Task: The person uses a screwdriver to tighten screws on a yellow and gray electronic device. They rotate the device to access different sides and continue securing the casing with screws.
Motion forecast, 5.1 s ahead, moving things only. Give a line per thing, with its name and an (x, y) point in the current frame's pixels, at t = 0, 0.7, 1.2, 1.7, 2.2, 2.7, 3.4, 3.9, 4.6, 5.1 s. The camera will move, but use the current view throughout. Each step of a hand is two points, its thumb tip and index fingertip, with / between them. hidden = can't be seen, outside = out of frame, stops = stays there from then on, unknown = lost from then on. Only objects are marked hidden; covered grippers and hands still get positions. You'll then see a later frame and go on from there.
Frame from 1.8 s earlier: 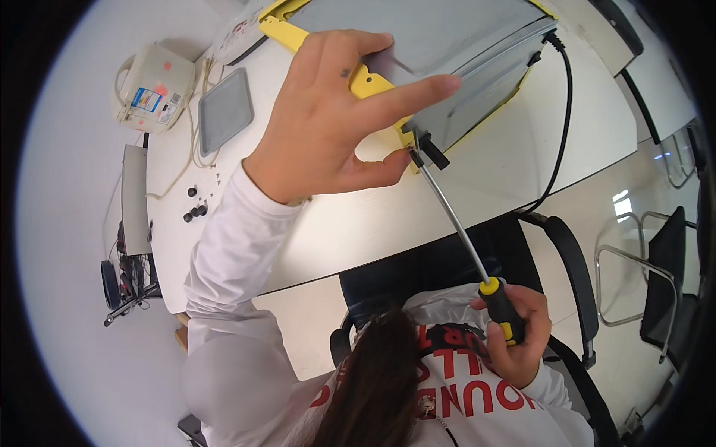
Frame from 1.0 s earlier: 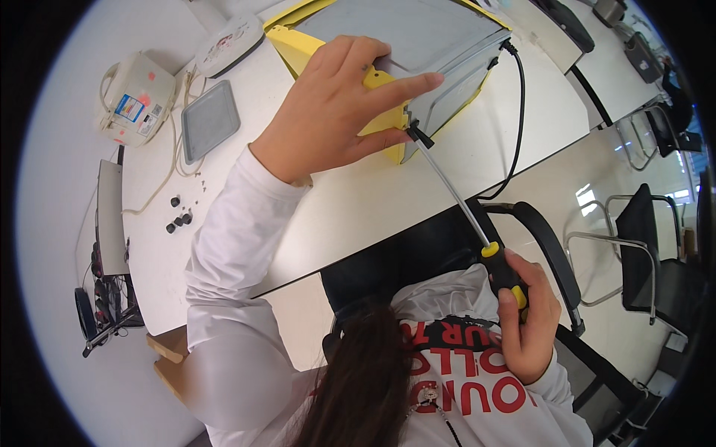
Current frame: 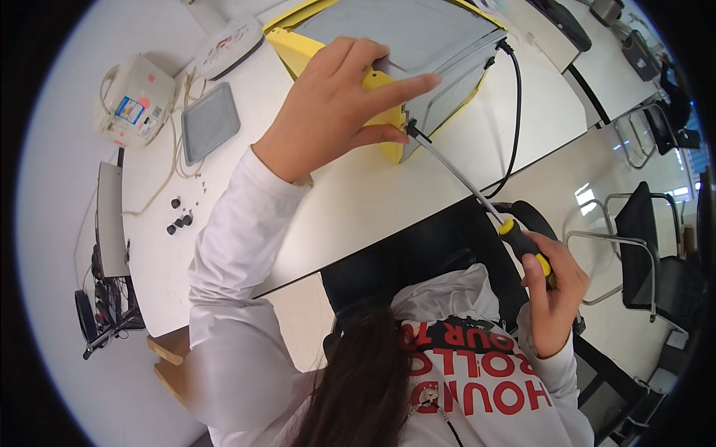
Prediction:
black and yellow screwdriver: (497, 216) (498, 214) (498, 208) (494, 211) (497, 209) (509, 198) (501, 214) (506, 204) (494, 220) (490, 214)
right hand: (515, 267)/(528, 240) (513, 262)/(541, 234) (519, 260)/(534, 225) (537, 236)/(517, 237) (534, 245)/(518, 241) (537, 236)/(548, 211) (537, 243)/(515, 236) (530, 238)/(532, 221) (535, 231)/(503, 262) (533, 224)/(501, 252)

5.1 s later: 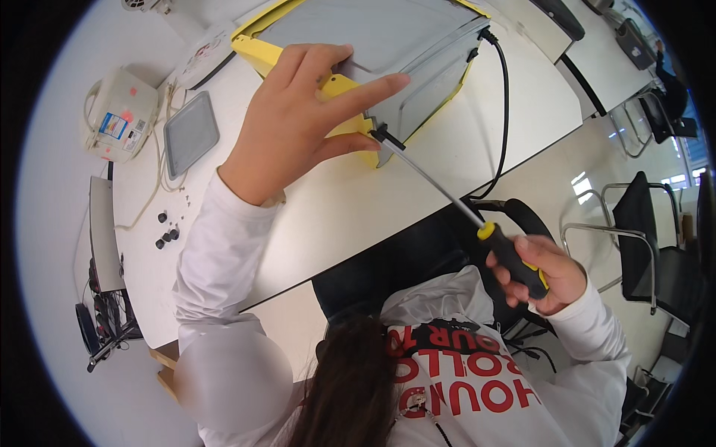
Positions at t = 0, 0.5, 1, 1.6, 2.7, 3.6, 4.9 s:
black and yellow screwdriver: (477, 221) (470, 223) (469, 221) (465, 229) (440, 293) (461, 207) (470, 196)
yellow and gray mini oven: (378, 58) (377, 58) (376, 58) (367, 61) (363, 66) (366, 71) (345, 31)
left hand: (356, 143)/(397, 88) (363, 146)/(397, 87) (362, 150)/(392, 85) (364, 155)/(382, 86) outside (421, 75)/(446, 12) (439, 73)/(467, 22)
right hand: (523, 232)/(489, 260) (499, 255)/(487, 241) (510, 239)/(481, 243) (504, 241)/(475, 248) (470, 319)/(445, 287) (483, 235)/(463, 206) (495, 220)/(475, 195)

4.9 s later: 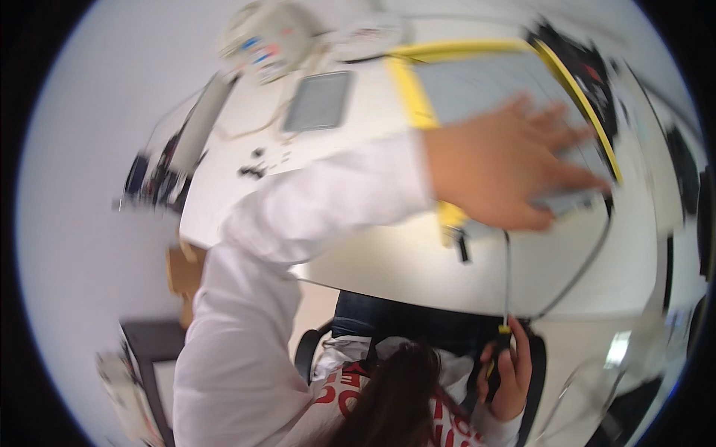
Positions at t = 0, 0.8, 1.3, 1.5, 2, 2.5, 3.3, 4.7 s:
black and yellow screwdriver: (506, 317) (492, 326) (492, 316) (486, 317) (479, 305) (459, 310) (437, 330) (510, 323)
yellow and gray mini oven: (498, 112) (498, 144) (498, 144) (498, 144) (498, 144) (498, 144) (498, 144) (483, 165)
small silver screw: hidden hidden hidden hidden (348, 211) (356, 233) (360, 258) (504, 237)
left hand: (545, 218)/(600, 183) (288, 165)/(288, 157) (298, 165)/(298, 160) (301, 165)/(301, 162) (342, 217)/(343, 210) (353, 246)/(351, 231) (358, 273)/(360, 251) (489, 212)/(525, 178)
right hand: (507, 350)/(511, 318) (492, 365)/(497, 321) (488, 356)/(497, 311) (485, 356)/(495, 312) (476, 344)/(491, 307) (464, 345)/(467, 311) (450, 367)/(457, 328) (502, 364)/(523, 344)

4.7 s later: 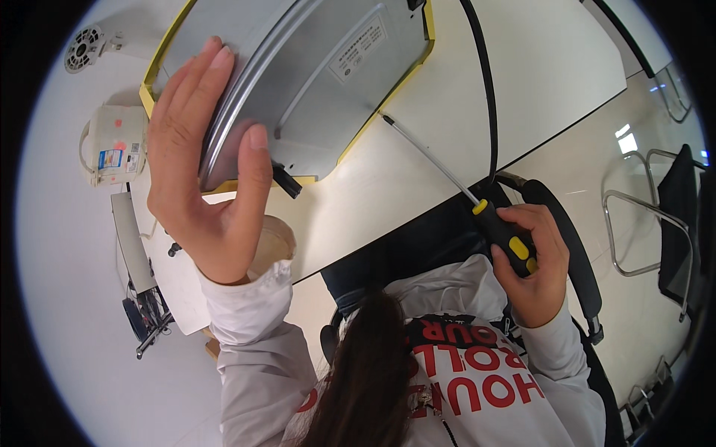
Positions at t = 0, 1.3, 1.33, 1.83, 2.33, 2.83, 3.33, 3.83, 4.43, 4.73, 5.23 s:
left hand: (252, 121)/(233, 52) (248, 122)/(225, 55) (248, 122)/(225, 55) (250, 126)/(231, 60) (256, 126)/(241, 65) stops
right hand: (499, 250)/(505, 213) (492, 249)/(500, 214) (492, 249)/(499, 214) (493, 240)/(503, 202) (495, 232)/(508, 206) (490, 240)/(520, 197) (495, 237)/(517, 209) (501, 245)/(512, 215) (514, 233)/(508, 228) (507, 242)/(519, 221) (508, 235)/(513, 219)

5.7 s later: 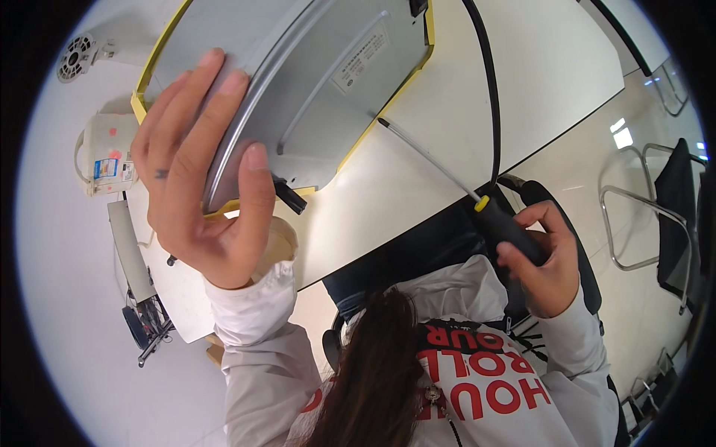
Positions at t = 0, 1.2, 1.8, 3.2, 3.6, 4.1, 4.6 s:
black and yellow screwdriver: (473, 196) (472, 200) (471, 199) (438, 201) (425, 299) (552, 5) outside
yellow and gray mini oven: (284, 87) (273, 62) (270, 54) (287, 74) (274, 48) (231, 48) (255, 49)
left hand: (253, 145)/(242, 79) (253, 157)/(250, 86) (252, 156)/(249, 87) (202, 173)/(170, 119) (226, 179)/(200, 134) (266, 189)/(250, 132) (179, 113)/(184, 63)
right hand: (508, 247)/(514, 222) (496, 244)/(494, 221) (498, 240)/(491, 222) (463, 228)/(438, 245) (462, 325)/(440, 297) (536, 50)/(506, 25) outside

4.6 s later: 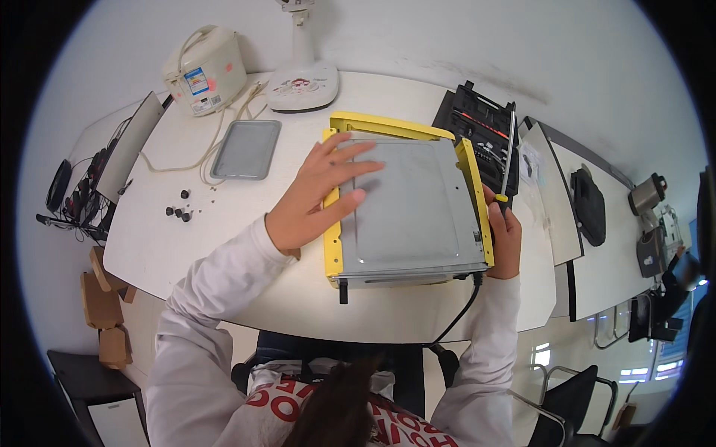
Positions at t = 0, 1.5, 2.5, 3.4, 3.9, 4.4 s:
black and yellow screwdriver: (503, 188) (423, 84) (393, 104) (380, 115) (373, 140) (370, 143)
yellow and gray mini oven: (405, 203) (393, 205) (400, 212) (401, 224) (387, 265) (380, 261)
left hand: (360, 201)/(380, 172) (379, 203)/(398, 197) (407, 201)/(409, 205) (333, 182)/(347, 170) (332, 227)/(349, 213) (335, 230)/(347, 214)
right hand: (487, 203)/(479, 185) (422, 105)/(422, 105) (404, 127)/(402, 116) (392, 140)/(386, 127) (384, 178)/(374, 160) (379, 180)/(368, 157)

